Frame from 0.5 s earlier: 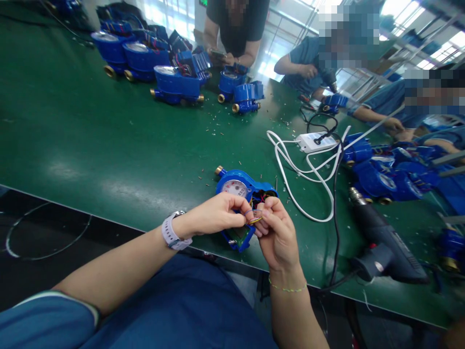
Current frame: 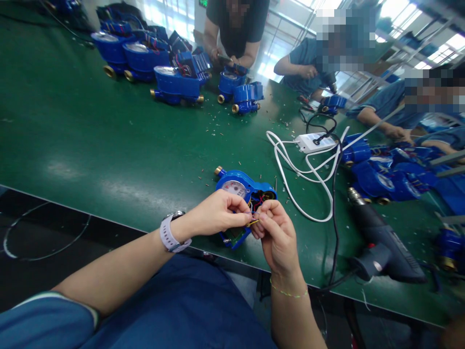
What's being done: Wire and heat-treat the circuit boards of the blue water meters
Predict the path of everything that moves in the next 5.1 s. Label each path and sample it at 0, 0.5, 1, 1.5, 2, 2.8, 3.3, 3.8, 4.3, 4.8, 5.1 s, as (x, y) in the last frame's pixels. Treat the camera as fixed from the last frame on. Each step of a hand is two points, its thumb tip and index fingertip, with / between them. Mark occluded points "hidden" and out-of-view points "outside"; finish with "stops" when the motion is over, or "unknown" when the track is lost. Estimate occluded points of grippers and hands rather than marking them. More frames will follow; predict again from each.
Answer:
right hand: (259, 213)/(263, 212) (259, 219)/(264, 212) (262, 217)/(273, 216) (265, 217)/(276, 217) (261, 218)/(270, 213) (261, 226)/(262, 222) (262, 220)/(273, 220) (262, 220)/(275, 225) (262, 220)/(275, 227) (260, 220)/(270, 222) (259, 222)/(256, 223)

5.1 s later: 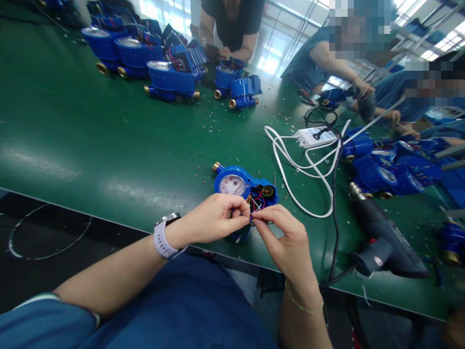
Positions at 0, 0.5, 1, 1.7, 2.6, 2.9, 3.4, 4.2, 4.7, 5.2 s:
blue water meter with wired circuit board: (243, 197) (243, 197) (244, 197) (244, 198) (246, 199) (248, 199) (254, 200) (258, 205) stops
left hand: (250, 220)/(246, 224) (250, 217)/(251, 223) (246, 221)/(249, 226) (251, 224)/(251, 226) (256, 207)/(250, 208) (268, 205)/(257, 207) (281, 194)/(272, 202) (265, 206)/(263, 211) (255, 208)/(252, 214) (252, 211)/(249, 215)
right hand: (255, 219)/(251, 220) (256, 216)/(253, 221) (255, 219)/(254, 224) (261, 221)/(259, 225) (242, 218)/(256, 204) (253, 212)/(253, 202) (274, 215)/(272, 211) (272, 216)/(264, 216) (267, 215)/(261, 219) (261, 212)/(258, 220)

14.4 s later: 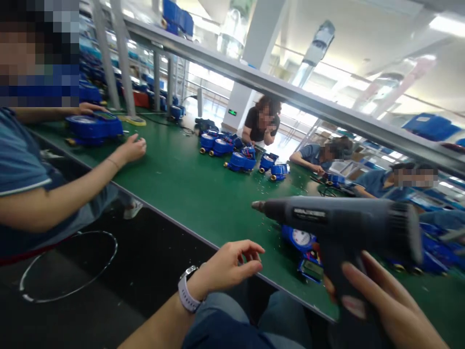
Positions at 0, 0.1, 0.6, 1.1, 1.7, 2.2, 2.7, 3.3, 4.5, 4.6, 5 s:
dark grey heat gun: (345, 233) (273, 192) (196, 158) (175, 141) (163, 135) hidden hidden hidden hidden hidden hidden
left hand: (262, 266)/(265, 256) (258, 256)/(255, 229) (206, 195)/(197, 184) (178, 171)/(176, 168) (156, 158)/(166, 168) unknown
right hand: (332, 260)/(326, 254) (266, 208)/(269, 205) (185, 164)/(196, 162) (171, 142)/(171, 145) (154, 161)/(159, 159) (204, 234)/(198, 217) (353, 280)/(355, 267) (327, 267)/(322, 264) (326, 265)/(326, 261) (329, 265)/(328, 261) (331, 262)/(330, 259)

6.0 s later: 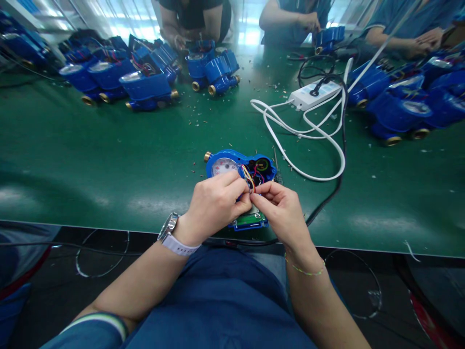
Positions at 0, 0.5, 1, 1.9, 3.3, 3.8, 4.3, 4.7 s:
left hand: (245, 189)/(242, 196) (246, 192)/(248, 195) (246, 191)/(247, 194) (246, 192)/(247, 195) (250, 194)/(243, 194) (254, 188)/(248, 186) (252, 183)/(245, 186) (254, 188)/(251, 188)

